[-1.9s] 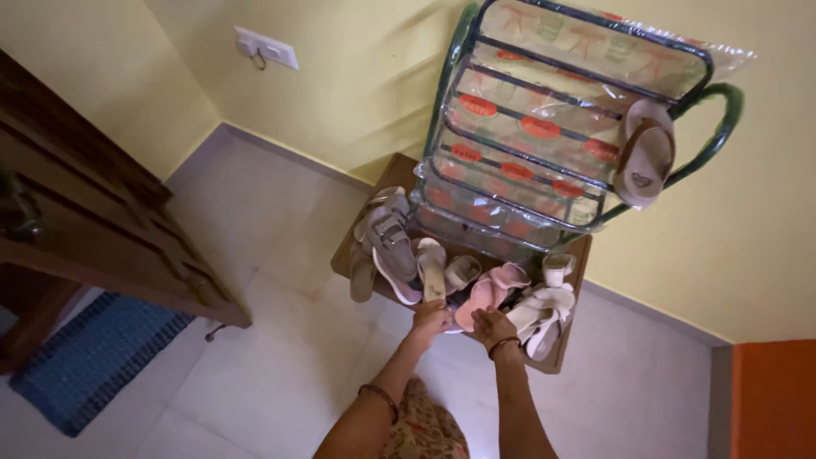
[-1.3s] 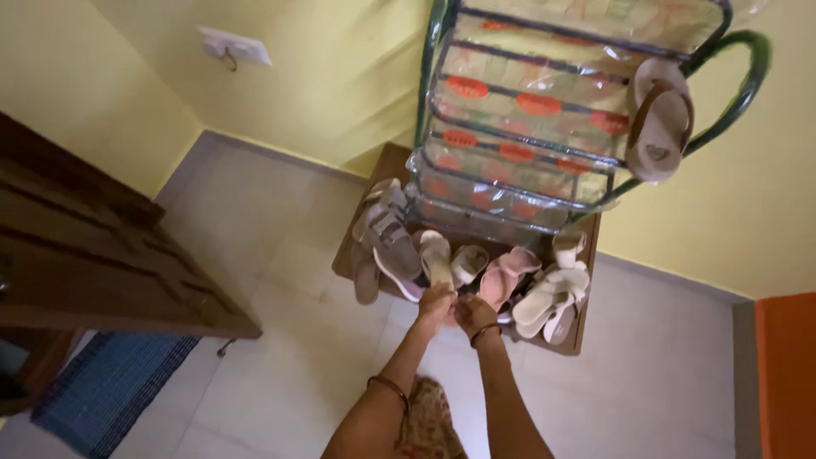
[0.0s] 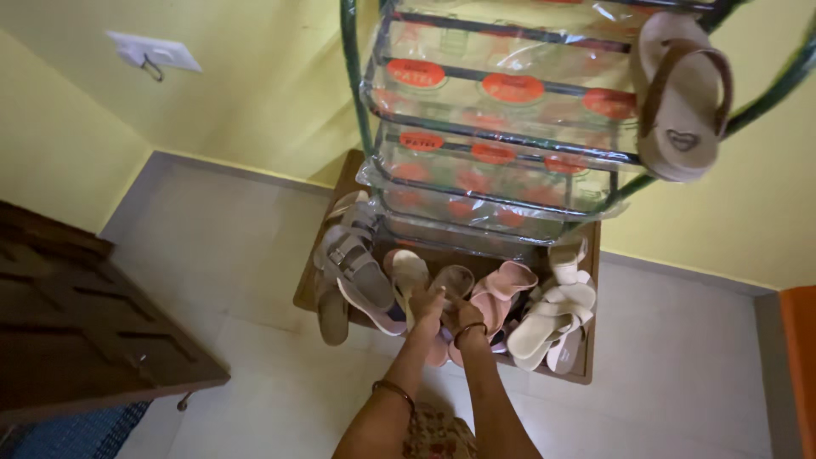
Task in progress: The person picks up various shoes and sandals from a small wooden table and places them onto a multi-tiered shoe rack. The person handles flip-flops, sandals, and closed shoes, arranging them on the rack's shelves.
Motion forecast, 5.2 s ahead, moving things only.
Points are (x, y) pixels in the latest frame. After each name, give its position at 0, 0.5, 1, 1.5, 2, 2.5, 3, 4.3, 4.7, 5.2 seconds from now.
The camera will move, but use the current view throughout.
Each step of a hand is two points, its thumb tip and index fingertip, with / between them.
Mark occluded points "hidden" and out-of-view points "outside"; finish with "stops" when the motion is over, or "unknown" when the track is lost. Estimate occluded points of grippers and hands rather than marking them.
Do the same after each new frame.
beige flip-flop with brown strap: (450, 289) (447, 284) (440, 304) (443, 291) (496, 249) (567, 158) (586, 119) (599, 93) (600, 101) (600, 101)
left hand: (443, 285)/(433, 283) (441, 284)/(438, 286) (436, 316)/(434, 311) (441, 331)/(441, 319) (480, 322)/(478, 289) (532, 231)/(531, 207) (559, 180)/(559, 166) (575, 150)/(575, 139) (561, 170)/(560, 167) (520, 231)/(520, 213)
right hand: (439, 308)/(441, 298) (454, 292)/(449, 294) (455, 316)/(450, 315) (475, 324)/(477, 316) (518, 309)/(524, 287) (577, 229)/(586, 207) (597, 176)/(605, 160) (596, 182)/(607, 159) (579, 201)/(590, 180) (538, 246)/(545, 227)

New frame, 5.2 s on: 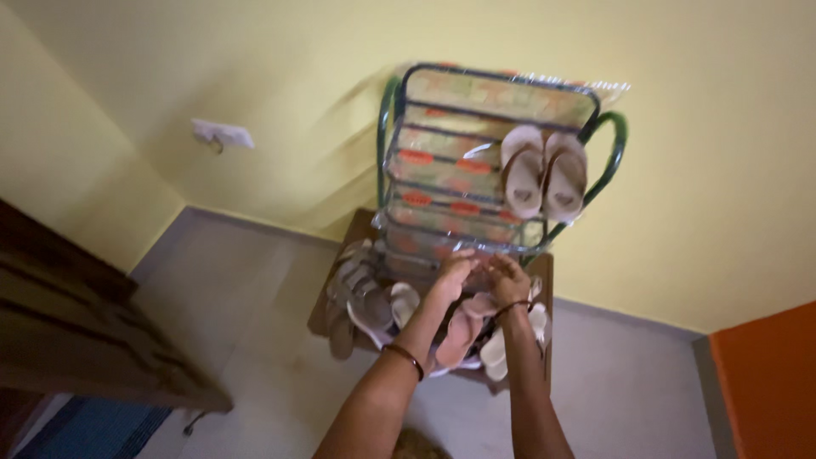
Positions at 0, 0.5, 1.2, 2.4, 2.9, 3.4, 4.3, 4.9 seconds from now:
grey double-buckle sandal: (366, 300) (366, 300) (366, 300) (366, 300) (366, 300) (366, 300) (361, 277) (365, 279)
left hand: (479, 258)/(480, 246) (443, 284)/(446, 273) (420, 321)/(424, 315) (416, 347)/(419, 343) (405, 356)/(405, 349) (383, 332)/(382, 328) (366, 301)/(359, 291) (364, 298)/(363, 294)
right hand: (491, 267)/(496, 254) (458, 288)/(463, 275) (432, 323)/(436, 313) (417, 346)/(418, 335) (407, 351)/(409, 340) (390, 328)/(390, 318) (371, 300)/(377, 283) (373, 308)/(379, 290)

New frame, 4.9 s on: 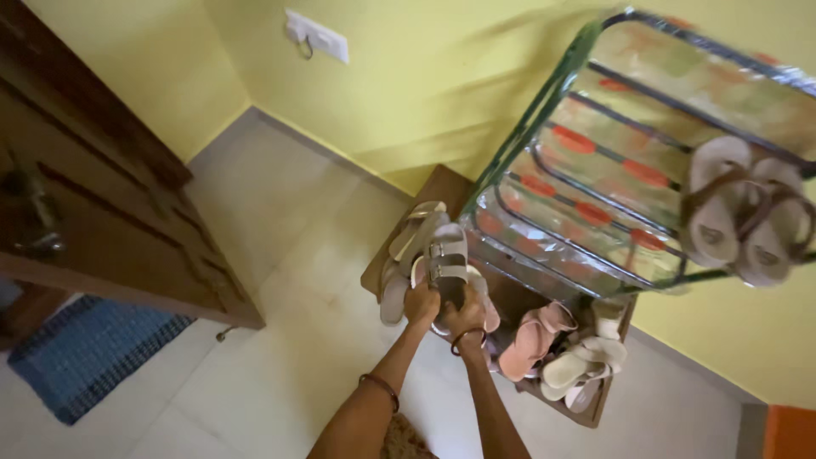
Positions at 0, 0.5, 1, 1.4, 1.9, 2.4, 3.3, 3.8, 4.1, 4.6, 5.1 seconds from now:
grey double-buckle sandal: (447, 268) (466, 278) (506, 241) (546, 201) (558, 177) (575, 151) (573, 118) (573, 116) (575, 116) (571, 117) (579, 128)
left hand: (433, 282)/(430, 275) (445, 275)/(442, 281) (483, 237)/(478, 239) (527, 244)/(519, 234) (537, 214)/(534, 207) (549, 184)/(544, 184) (550, 153)/(542, 151) (552, 144)/(544, 142) (550, 156)/(546, 143) (527, 173)/(523, 145) (526, 179)/(522, 170)
right hand: (448, 303)/(459, 284) (477, 310)/(493, 292) (499, 281)/(511, 267) (540, 243)/(547, 229) (555, 210)/(561, 205) (560, 191)/(551, 193) (561, 160)/(564, 162) (544, 170)/(568, 156) (554, 177)/(571, 168) (557, 186)/(569, 164) (539, 204)/(552, 186)

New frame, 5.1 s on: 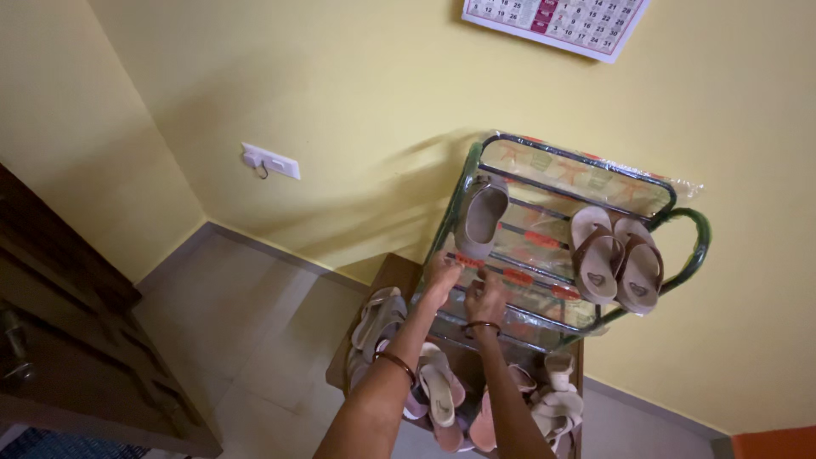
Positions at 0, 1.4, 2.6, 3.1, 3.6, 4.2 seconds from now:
grey double-buckle sandal: (384, 321) (384, 321) (388, 319) (393, 322) (399, 327) (399, 315)
left hand: (461, 265)/(458, 258) (389, 340)/(391, 340) (393, 330)/(391, 325) (389, 337)/(391, 337) (385, 335)/(385, 328) (380, 334)/(370, 324)
right hand: (475, 284)/(482, 268) (412, 332)/(421, 315) (390, 333)/(395, 322) (397, 336)/(402, 322) (403, 322)/(402, 318) (411, 316)/(403, 309)

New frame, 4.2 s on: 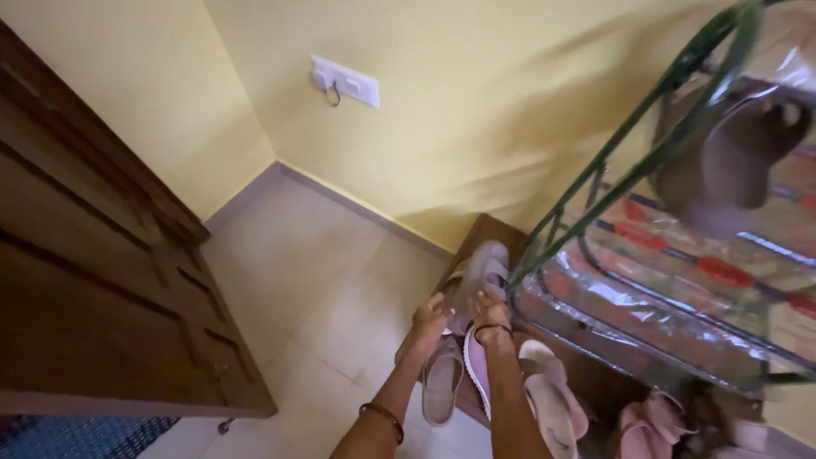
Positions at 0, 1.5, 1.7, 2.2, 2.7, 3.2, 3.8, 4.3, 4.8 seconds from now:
grey double-buckle sandal: (727, 153) (727, 153) (727, 153) (727, 153) (727, 153) (727, 153) (701, 133) (699, 152) (700, 145)
grey double-buckle sandal: (476, 286) (568, 307) (613, 320) (706, 323) (768, 265) (784, 212) (769, 168) (773, 177) (790, 174)
left hand: (454, 309)/(440, 293) (551, 331)/(539, 329) (584, 346)/(577, 340) (640, 366)/(636, 325) (706, 328)/(680, 303) (736, 274)/(718, 273) (663, 174)/(636, 176) (673, 188)/(638, 183) (661, 186)/(630, 176)
right hand: (495, 291)/(484, 280) (577, 346)/(597, 345) (613, 362)/(612, 363) (659, 376)/(696, 371) (717, 322)/(747, 317) (753, 264)/(777, 259) (762, 212)/(777, 210) (779, 214)/(796, 214) (747, 228)/(781, 204)

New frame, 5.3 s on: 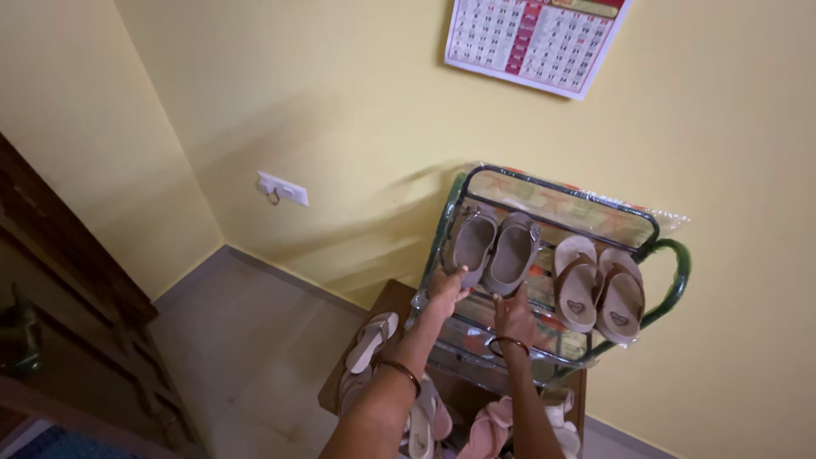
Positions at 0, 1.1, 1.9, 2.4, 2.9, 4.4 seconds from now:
left hand: (466, 266)/(458, 264) (459, 325)/(454, 320) (446, 365)/(442, 364) (451, 385)/(449, 374) (447, 398)/(451, 385) (491, 410)/(498, 409)
right hand: (496, 296)/(524, 281) (475, 345)/(478, 327) (437, 387)/(447, 371) (449, 401)/(470, 388) (464, 415)/(481, 402) (513, 427)/(521, 417)

